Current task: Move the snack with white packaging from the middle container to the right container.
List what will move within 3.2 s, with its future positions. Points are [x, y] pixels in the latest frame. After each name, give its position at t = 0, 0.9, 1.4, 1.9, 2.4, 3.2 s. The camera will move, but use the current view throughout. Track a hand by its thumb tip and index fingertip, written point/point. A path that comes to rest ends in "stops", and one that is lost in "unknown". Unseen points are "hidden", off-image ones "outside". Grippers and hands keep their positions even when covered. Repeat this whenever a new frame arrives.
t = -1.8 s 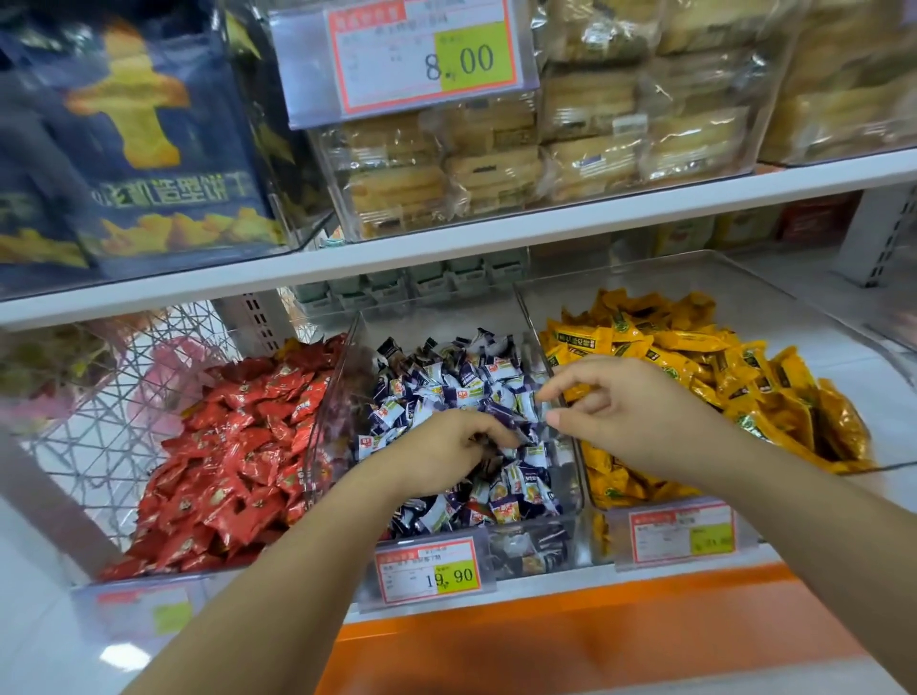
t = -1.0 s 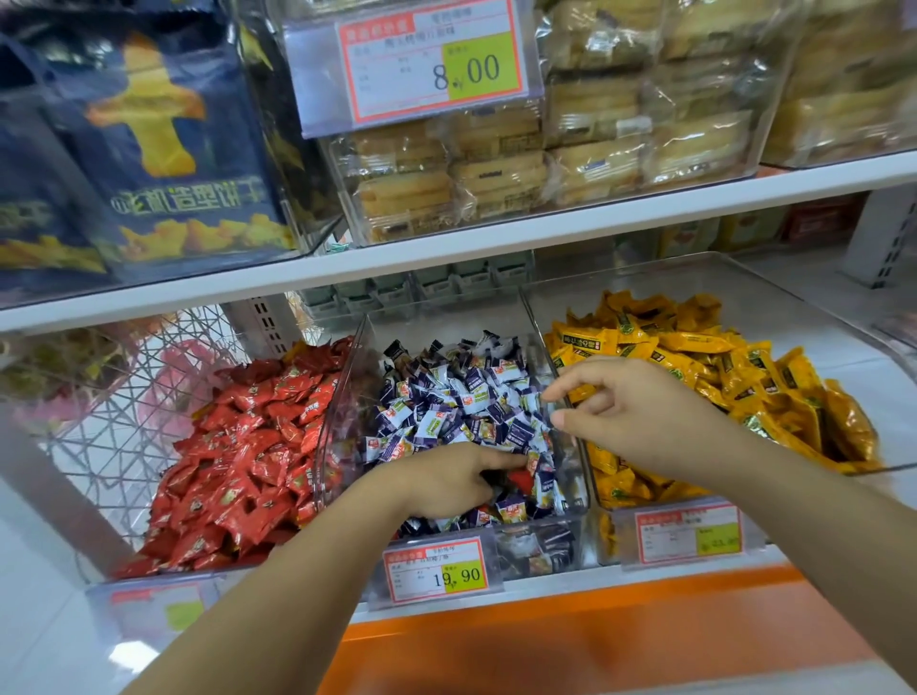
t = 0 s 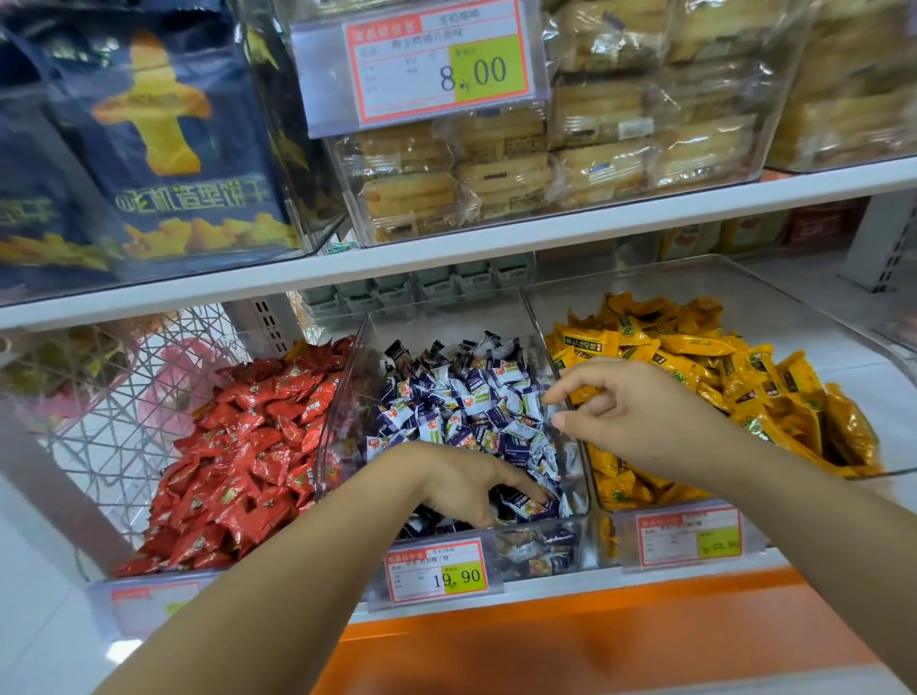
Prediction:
red wrapped candy: [523, 476] [510, 446] [430, 394] [386, 386] [384, 367] hidden
red wrapped candy: hidden [483, 508] [483, 508] [480, 512] [431, 395] hidden
left hand: [495, 534]/[547, 497] [502, 467]/[511, 446] [430, 436]/[441, 397] [394, 430]/[405, 383] [427, 438]/[415, 350] [271, 466]/[277, 404]
right hand: [543, 416]/[535, 406] [544, 415]/[537, 405] [479, 465]/[456, 470] [494, 482]/[474, 495] [454, 380]/[431, 365] [322, 455]/[318, 460]

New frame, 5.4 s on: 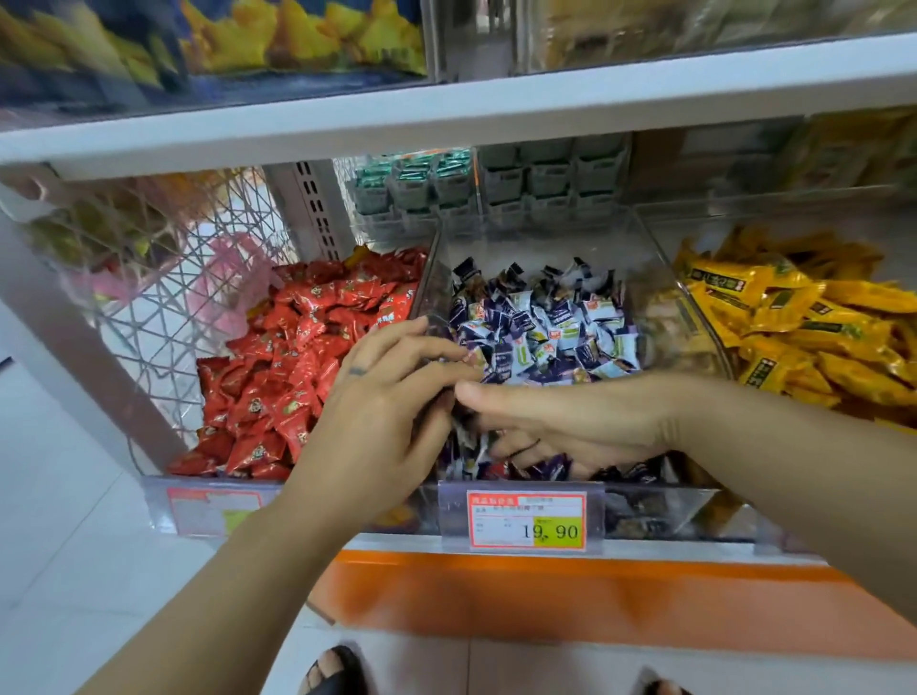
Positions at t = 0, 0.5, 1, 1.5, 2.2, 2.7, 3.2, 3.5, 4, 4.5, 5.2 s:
red wrapped candy: hidden hidden hidden hidden hidden hidden [461, 316] [362, 320] hidden hidden hidden

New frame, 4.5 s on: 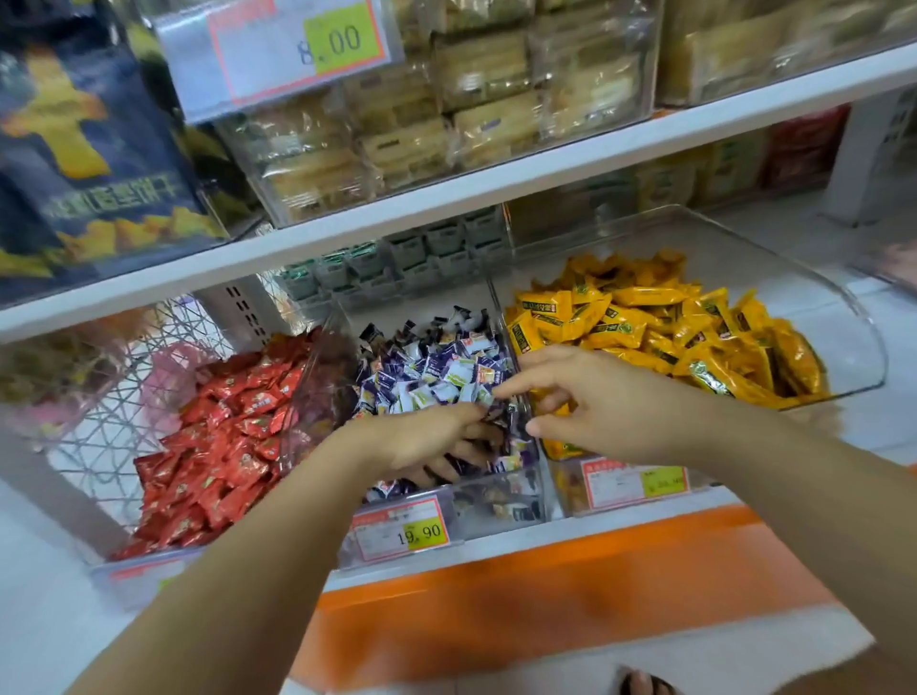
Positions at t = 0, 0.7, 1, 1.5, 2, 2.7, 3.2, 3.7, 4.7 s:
left hand: [489, 399]/[500, 430] [419, 359]/[444, 358] [497, 422]/[507, 401] [434, 478]/[472, 471] [461, 387]/[478, 365] [434, 445]/[483, 450] [504, 399]/[511, 380] [457, 448]/[479, 439] [462, 419]/[479, 419]
right hand: [517, 422]/[476, 392] [505, 404]/[473, 353] [503, 394]/[474, 344] [497, 401]/[471, 352] [501, 397]/[472, 353] stops

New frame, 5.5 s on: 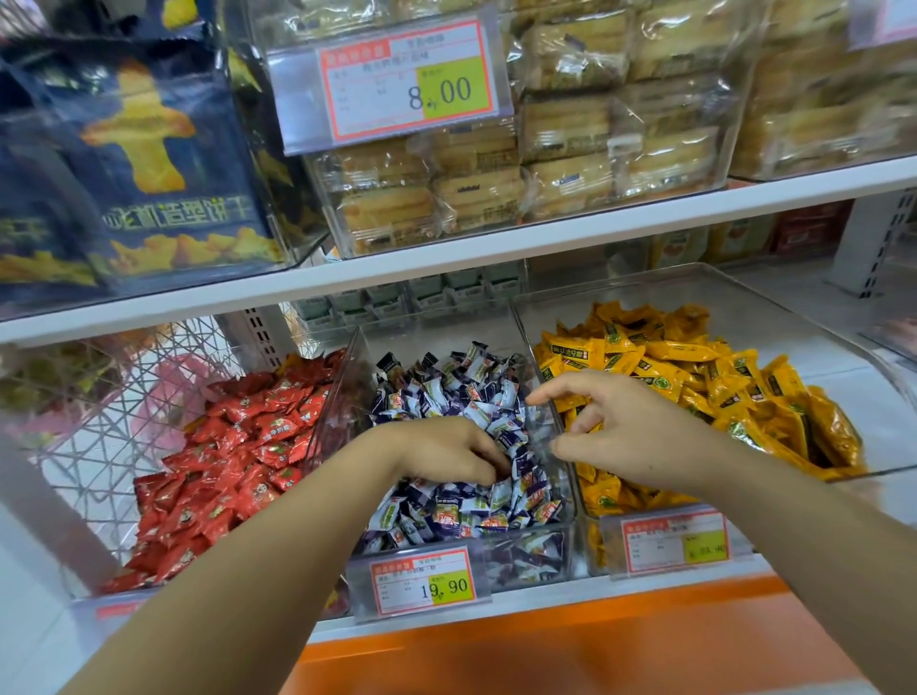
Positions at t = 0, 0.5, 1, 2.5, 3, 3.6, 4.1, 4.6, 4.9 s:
left hand: [495, 477]/[521, 473] [514, 475]/[526, 486] [520, 482]/[524, 457] [500, 415]/[500, 415] [458, 363]/[474, 379] [479, 413]/[472, 442] [456, 367]/[468, 395] [518, 433]/[500, 392] [494, 476]/[483, 468]
right hand: [544, 438]/[514, 397] [540, 435]/[515, 398] [541, 435]/[513, 395] [534, 426]/[510, 400] [537, 426]/[511, 402] [532, 425]/[510, 400] [530, 427]/[510, 401] [531, 396]/[509, 349] [520, 376]/[506, 338]

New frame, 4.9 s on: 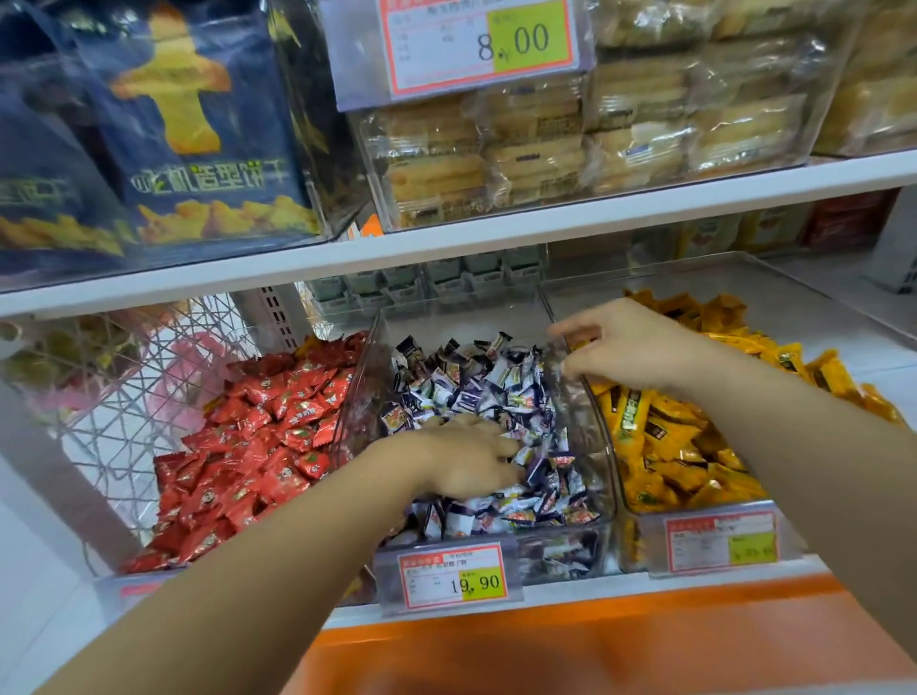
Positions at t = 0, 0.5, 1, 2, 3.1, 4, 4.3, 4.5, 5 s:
red wrapped candy: hidden hidden hidden hidden hidden [548, 422] [548, 422] [546, 425] [431, 343]
left hand: [522, 467]/[508, 457] [515, 367]/[529, 356] [547, 415]/[533, 417] [509, 379]/[515, 377] [545, 388]/[527, 390] [485, 436]/[525, 450] [490, 415]/[518, 417] [545, 435]/[556, 413] [442, 353]/[455, 331]
right hand: [554, 365]/[538, 325] [553, 363]/[536, 337] [554, 364]/[537, 336] [555, 360]/[533, 340] [554, 357]/[535, 341] stops

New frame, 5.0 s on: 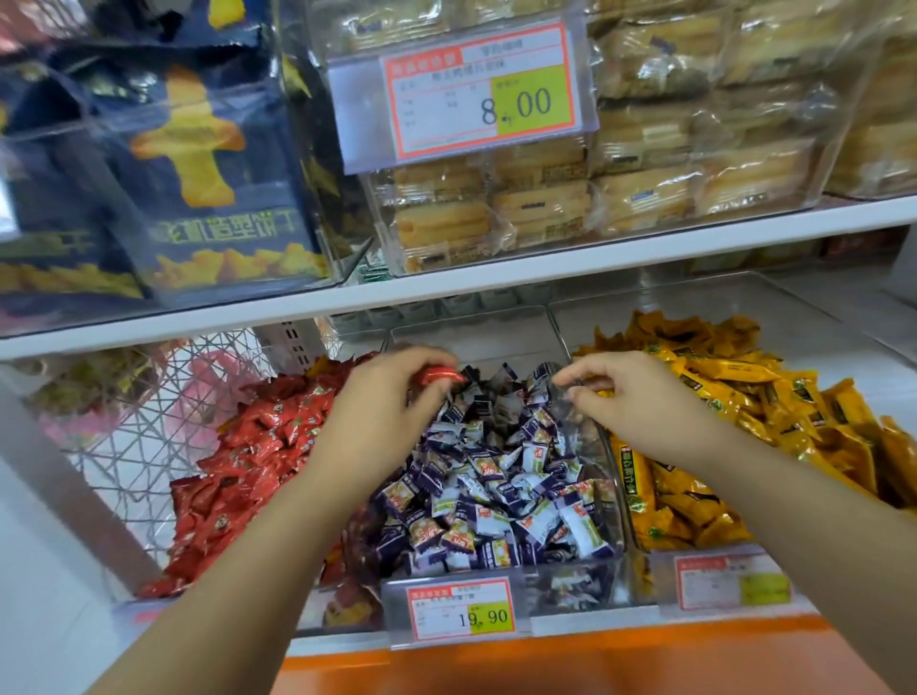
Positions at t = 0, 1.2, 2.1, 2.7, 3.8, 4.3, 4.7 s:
left hand: [450, 382]/[463, 360] [517, 372]/[534, 347] [498, 395]/[526, 400] [514, 412]/[520, 417] [337, 424]/[354, 398] [347, 428]/[370, 406] [340, 428]/[370, 413]
right hand: [567, 384]/[543, 374] [560, 369]/[544, 362] [569, 364]/[543, 364] [569, 363]/[544, 365] [384, 421]/[389, 401] [512, 461]/[511, 446] [432, 384]/[428, 372]

